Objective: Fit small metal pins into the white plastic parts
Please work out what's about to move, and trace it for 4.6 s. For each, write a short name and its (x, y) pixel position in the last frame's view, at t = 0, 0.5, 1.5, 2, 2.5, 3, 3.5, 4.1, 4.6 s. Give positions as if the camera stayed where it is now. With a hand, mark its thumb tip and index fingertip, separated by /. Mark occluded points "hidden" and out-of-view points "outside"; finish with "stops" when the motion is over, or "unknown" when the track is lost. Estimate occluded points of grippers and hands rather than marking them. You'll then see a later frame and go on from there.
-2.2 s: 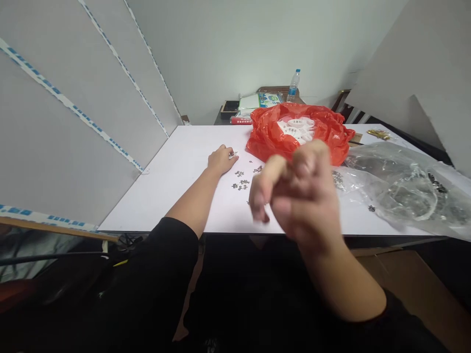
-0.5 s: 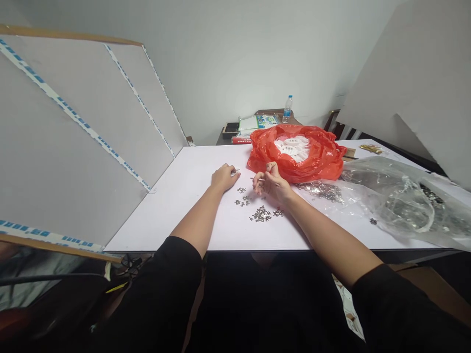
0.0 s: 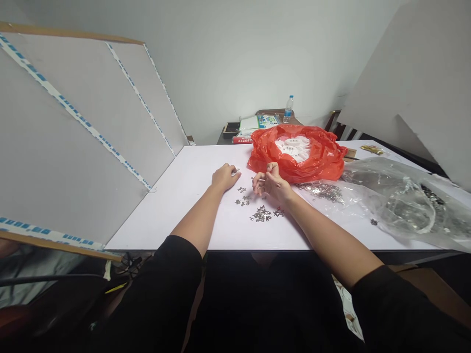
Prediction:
thin metal hand tool: (235, 173) (235, 173) (235, 172) (235, 172) (235, 172) (235, 172) (240, 166) (246, 173) hidden
left hand: (240, 173)/(235, 174) (240, 174)/(235, 174) (239, 173)/(235, 174) (239, 174)/(235, 174) (240, 173)/(235, 174) (240, 174)/(235, 175) (242, 166)/(243, 167) (254, 177)/(253, 176) (262, 197)/(265, 194)
right hand: (266, 172)/(265, 175) (266, 169)/(265, 180) (329, 146)/(304, 165) (298, 156)/(279, 161) (280, 168)/(264, 174) (272, 172)/(257, 167) (266, 168)/(262, 160) (267, 169)/(264, 167) (270, 168)/(269, 165)

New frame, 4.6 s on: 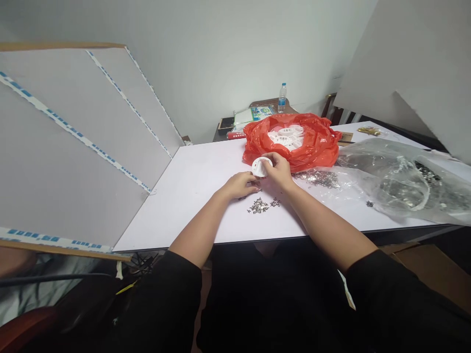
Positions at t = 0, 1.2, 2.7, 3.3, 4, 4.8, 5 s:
round white plastic part: (260, 167) (260, 168) (254, 166) (250, 167) (250, 169) stops
left hand: (258, 190)/(261, 187) (255, 186)/(253, 184) (245, 163)/(242, 164) (243, 163)/(240, 165) (244, 166)/(241, 167) stops
right hand: (263, 161)/(262, 158) (264, 162)/(262, 160) (258, 167)/(261, 162) (253, 168)/(251, 163) (252, 169)/(250, 164) stops

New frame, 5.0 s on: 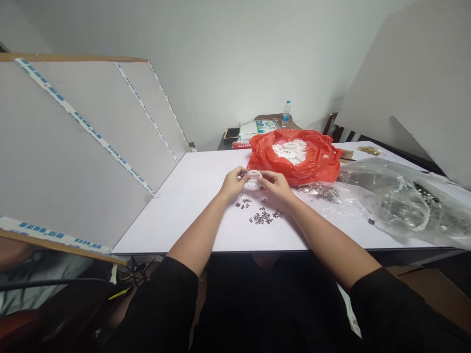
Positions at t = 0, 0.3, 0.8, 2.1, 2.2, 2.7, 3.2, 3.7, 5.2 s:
round white plastic part: (252, 179) (255, 179) (260, 188) stops
thin metal hand tool: (241, 176) (243, 176) (247, 184) (252, 190) (252, 190) (252, 189) hidden hidden hidden
left hand: (250, 177)/(248, 175) (254, 178)/(251, 178) (246, 187)/(250, 187) (251, 193)/(256, 194) (252, 193)/(255, 193) (254, 193)/(252, 195) (251, 195)/(252, 196) stops
right hand: (256, 178)/(252, 174) (251, 188)/(252, 170) (257, 198)/(254, 181) unknown

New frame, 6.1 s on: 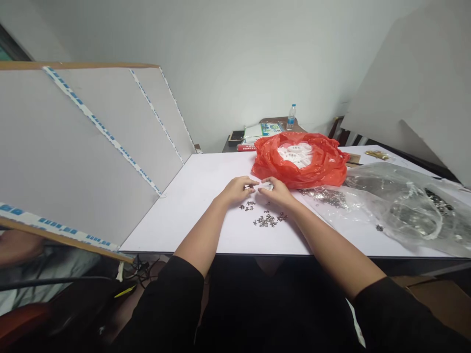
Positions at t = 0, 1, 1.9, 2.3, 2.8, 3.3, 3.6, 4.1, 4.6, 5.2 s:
thin metal hand tool: (251, 185) (250, 182) (248, 179) (244, 178) (247, 181) (247, 190) (247, 192) (249, 191) (248, 189) hidden
left hand: (254, 191)/(260, 186) (260, 186)/(255, 190) (260, 188)/(253, 190) (259, 185)/(255, 190) (260, 189)/(253, 192) (252, 197)/(255, 195) (250, 201)/(253, 200) (249, 202)/(253, 200) (248, 199)/(250, 199) (242, 194)/(243, 191)
right hand: (259, 190)/(262, 183) (265, 176)/(258, 181) (263, 179)/(265, 187) (264, 176)/(262, 187) (264, 178)/(263, 186) (263, 182)/(267, 182) (264, 187)/(265, 182) (265, 191)/(263, 184) stops

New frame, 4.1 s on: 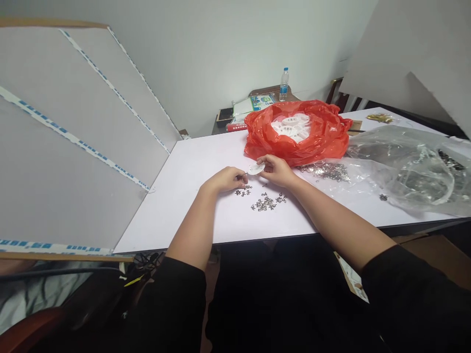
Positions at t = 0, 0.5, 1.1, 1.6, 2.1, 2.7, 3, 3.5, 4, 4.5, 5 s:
round white plastic part: (256, 169) (256, 168) (257, 167) (259, 163) (260, 158) (258, 162) (258, 162) (256, 165) stops
thin metal hand tool: (242, 176) (240, 174) hidden hidden hidden hidden (237, 161) (240, 165) stops
left hand: (244, 187)/(247, 185) (242, 185)/(244, 184) (235, 179)/(236, 176) (241, 175)/(241, 175) (241, 169)/(243, 167) (247, 169)/(247, 169) (239, 164)/(241, 165) (247, 167)/(248, 165) (249, 171)/(248, 163) (249, 170)/(248, 170) (248, 169)/(247, 169)
right hand: (259, 173)/(257, 166) (259, 174)/(257, 165) (258, 174)/(258, 163) (260, 169)/(261, 158) (262, 164)/(262, 156) (262, 168)/(259, 157) (261, 168)/(258, 156) (258, 171)/(256, 160) (260, 173)/(256, 167) stops

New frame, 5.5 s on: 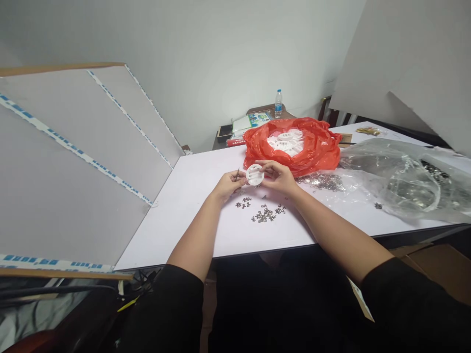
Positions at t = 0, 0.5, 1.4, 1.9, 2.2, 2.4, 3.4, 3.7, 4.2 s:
round white plastic part: (255, 175) (255, 177) (256, 179) (260, 187) stops
thin metal hand tool: (238, 174) (237, 175) (239, 176) (246, 186) (249, 191) (250, 191) (251, 191) (254, 191) (255, 190)
left hand: (251, 181)/(247, 178) (250, 183)/(244, 180) (253, 185)/(247, 182) (248, 190)/(253, 188) (250, 194)/(254, 193) (250, 194)/(255, 193) (250, 194)/(255, 193) (250, 194)/(254, 195) (248, 195)/(252, 197)
right hand: (258, 183)/(259, 173) (256, 184)/(255, 175) (257, 185)/(255, 179) (262, 195)/(258, 186) (262, 195)/(258, 187) (263, 195)/(258, 188) (263, 195)/(258, 187) (263, 195)/(258, 188) (264, 196)/(260, 191)

